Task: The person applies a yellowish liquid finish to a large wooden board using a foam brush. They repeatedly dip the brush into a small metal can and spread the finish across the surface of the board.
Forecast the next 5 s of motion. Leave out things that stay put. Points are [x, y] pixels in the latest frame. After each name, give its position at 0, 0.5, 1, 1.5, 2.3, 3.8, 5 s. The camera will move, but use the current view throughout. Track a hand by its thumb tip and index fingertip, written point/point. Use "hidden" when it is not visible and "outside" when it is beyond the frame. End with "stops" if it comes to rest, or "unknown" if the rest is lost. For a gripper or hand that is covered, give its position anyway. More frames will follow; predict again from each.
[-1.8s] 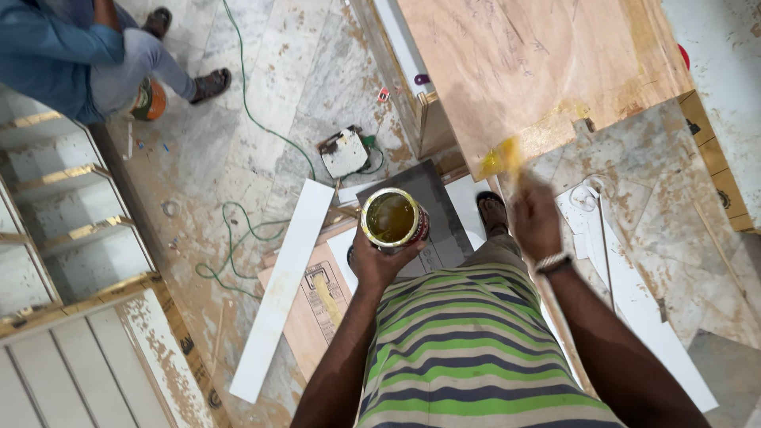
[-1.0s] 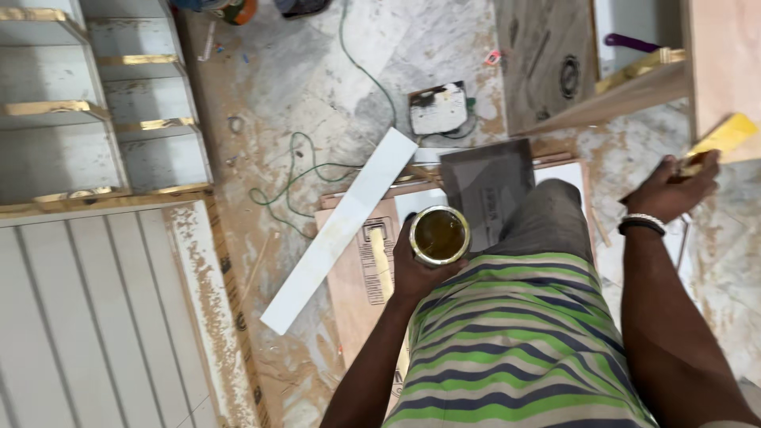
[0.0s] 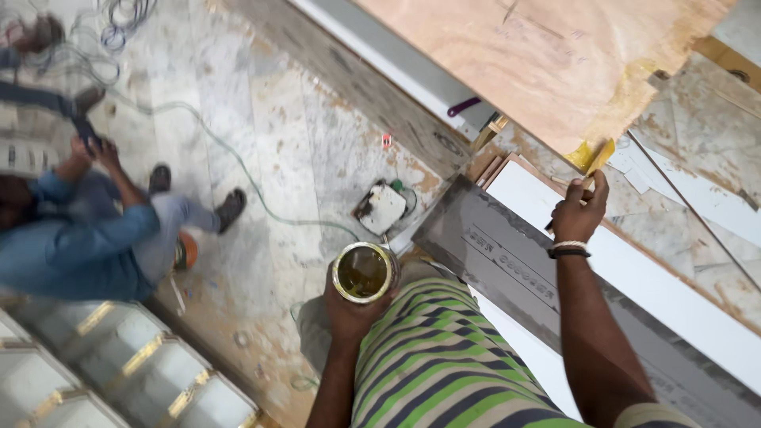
small open metal can: [364, 272] [265, 210] [247, 125] [386, 11] [408, 8] [439, 15] outside
flat yellow-tipped spreader: [594, 164] [589, 145] [558, 141] [513, 132] [450, 9] [472, 114] [436, 101]
left hand: [394, 287]/[358, 256] [285, 229]/[271, 192] [253, 156]/[253, 117] [375, 36]/outside [391, 38]/outside [416, 38]/outside [388, 15]/outside
right hand: [573, 183]/[592, 173] [574, 156]/[585, 145] [530, 148]/[554, 145] [496, 143]/[517, 140] [402, 1]/outside [453, 122]/[460, 131] [407, 112]/[432, 110]

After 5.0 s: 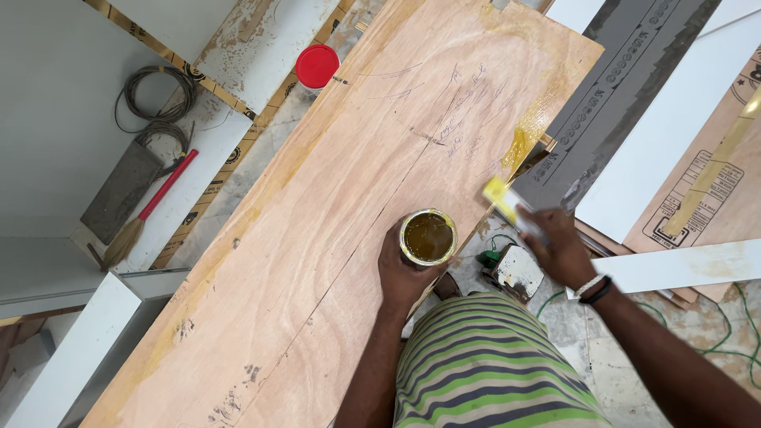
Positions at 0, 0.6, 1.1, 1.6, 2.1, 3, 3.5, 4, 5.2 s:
small open metal can: [427, 238] [402, 276] [392, 291] [379, 323] [377, 326] [364, 356] [349, 375] [347, 374] outside
flat yellow-tipped spreader: [509, 204] [498, 171] [524, 158] [448, 278] [536, 155] [436, 308] [514, 177] [439, 275] [408, 324]
left hand: [454, 257]/[413, 215] [430, 293]/[387, 253] [417, 313]/[375, 274] [405, 347]/[362, 302] [404, 346]/[361, 303] [388, 380]/[349, 332] [374, 401]/[333, 352] [376, 399]/[330, 357] outside
right hand: [522, 236]/[521, 208] [499, 204]/[505, 176] [522, 174]/[527, 152] [458, 303]/[459, 276] [532, 176]/[533, 152] [438, 338]/[443, 317] [522, 201]/[522, 182] [442, 307]/[445, 279] [419, 355]/[422, 326]

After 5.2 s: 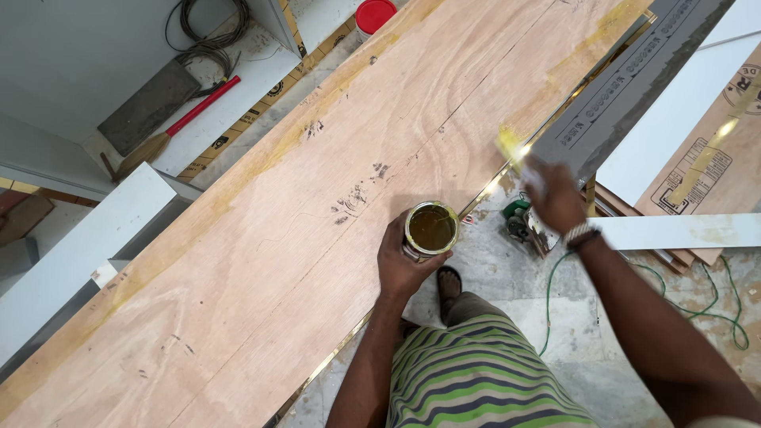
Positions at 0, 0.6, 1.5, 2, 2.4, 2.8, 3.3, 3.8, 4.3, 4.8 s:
small open metal can: [430, 229] [427, 232] [395, 258] [389, 272] [382, 274] [379, 276] [375, 275] [372, 275] [346, 291] [333, 305]
flat yellow-tipped spreader: [518, 158] [513, 160] [467, 231] [399, 272] [438, 270] [468, 201] [470, 219] [494, 181] [471, 191] [492, 167]
left hand: [450, 254]/[412, 212] [449, 252]/[413, 209] [410, 290]/[378, 239] [399, 308]/[370, 253] [396, 306]/[366, 254] [394, 308]/[366, 256] [396, 301]/[366, 253] [397, 300]/[364, 255] [378, 309]/[337, 278] [363, 322]/[323, 289]
right hand: [527, 186]/[532, 161] [514, 189]/[519, 161] [495, 259]/[477, 226] [425, 292]/[400, 262] [455, 281]/[453, 271] [477, 224]/[470, 231] [480, 240]/[481, 219] [502, 201]/[505, 186] [469, 219]/[473, 204] [503, 184]/[498, 178]

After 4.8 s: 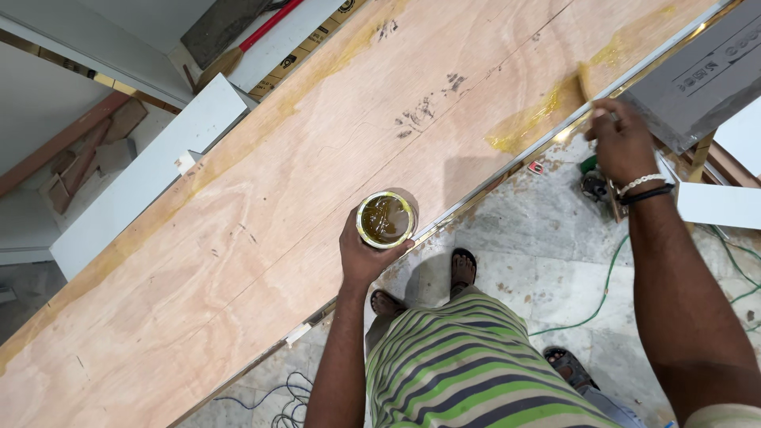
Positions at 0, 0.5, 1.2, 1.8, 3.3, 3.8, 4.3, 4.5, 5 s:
small open metal can: [385, 220] [313, 270] [286, 283] [283, 284] [297, 276] [299, 273] [296, 274] [292, 275] [287, 277]
flat yellow-tipped spreader: [589, 93] [482, 164] [424, 215] [463, 189] [351, 274] [304, 292] [374, 249] [434, 233] [415, 264]
left hand: [413, 241]/[377, 203] [339, 295]/[308, 258] [314, 301]/[281, 268] [313, 297]/[279, 267] [315, 301]/[277, 259] [318, 300]/[280, 259] [317, 297]/[274, 259] [315, 298]/[273, 262] [311, 299]/[273, 263]
right hand: [598, 113]/[593, 108] [481, 191]/[492, 173] [439, 234]/[440, 219] [464, 221]/[476, 205] [360, 289]/[366, 290] [308, 313]/[344, 336] [374, 277]/[388, 245] [430, 258]/[456, 225] [412, 267]/[409, 265]

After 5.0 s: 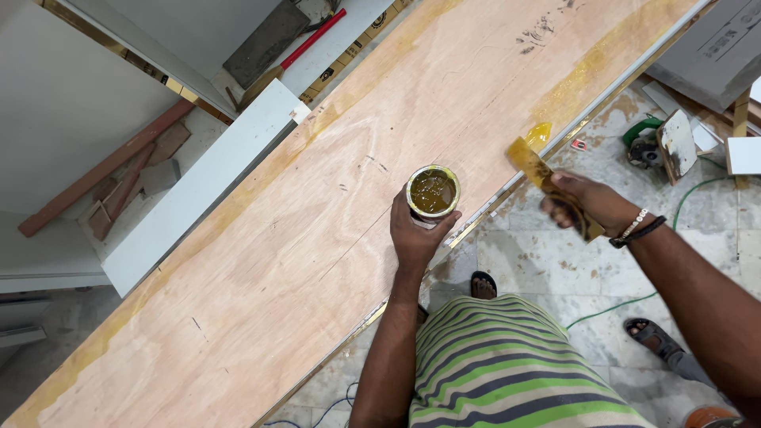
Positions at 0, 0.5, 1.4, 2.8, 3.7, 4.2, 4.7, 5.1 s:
small open metal can: [433, 194] [428, 195] [348, 258] [345, 258] [331, 281] [322, 307] [322, 317] [317, 328]
flat yellow-tipped spreader: [547, 181] [574, 127] [571, 116] [440, 264] [440, 272] [418, 268] [368, 329] [295, 344]
left hand: [461, 213]/[417, 182] [459, 215]/[418, 188] [384, 267]/[346, 249] [374, 274]/[337, 251] [360, 301]/[322, 273] [344, 334]/[310, 294] [339, 346]/[302, 303] [335, 357]/[301, 309]
right hand: [548, 180]/[535, 188] [574, 148]/[577, 129] [581, 138]/[582, 124] [447, 290]/[450, 264] [455, 289]/[457, 262] [432, 285]/[434, 259] [376, 361]/[371, 321] [309, 364]/[309, 351]

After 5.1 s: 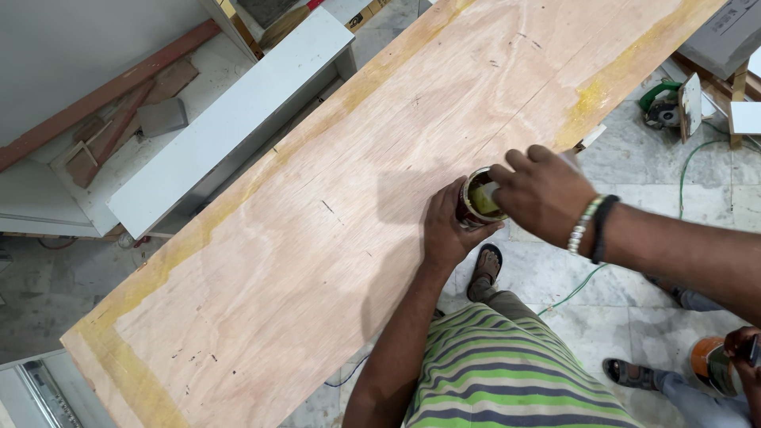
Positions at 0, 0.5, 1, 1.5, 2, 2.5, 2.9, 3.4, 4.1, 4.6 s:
small open metal can: [483, 197] [485, 197] [479, 196] [476, 196] [458, 210] [458, 209] [456, 212] [401, 238] [373, 241] [374, 247]
flat yellow-tipped spreader: [490, 195] [548, 183] [595, 179] [578, 130] [547, 176] [590, 134] [539, 165] [590, 121] [493, 225] [512, 183]
left hand: [503, 226]/[464, 178] [501, 228]/[462, 179] [497, 226]/[455, 180] [497, 223]/[454, 181] [475, 238]/[439, 192] [477, 239]/[438, 193] [480, 239]/[442, 193] [437, 252]/[393, 230] [403, 259]/[355, 235] [404, 265]/[359, 236]
right hand: [515, 210]/[508, 201] [579, 204]/[568, 179] [599, 189]/[572, 196] [598, 152]/[572, 151] [572, 190]/[564, 179] [602, 151]/[598, 148] [554, 186]/[549, 168] [596, 155]/[598, 145] [501, 256]/[504, 235] [521, 203]/[520, 197]

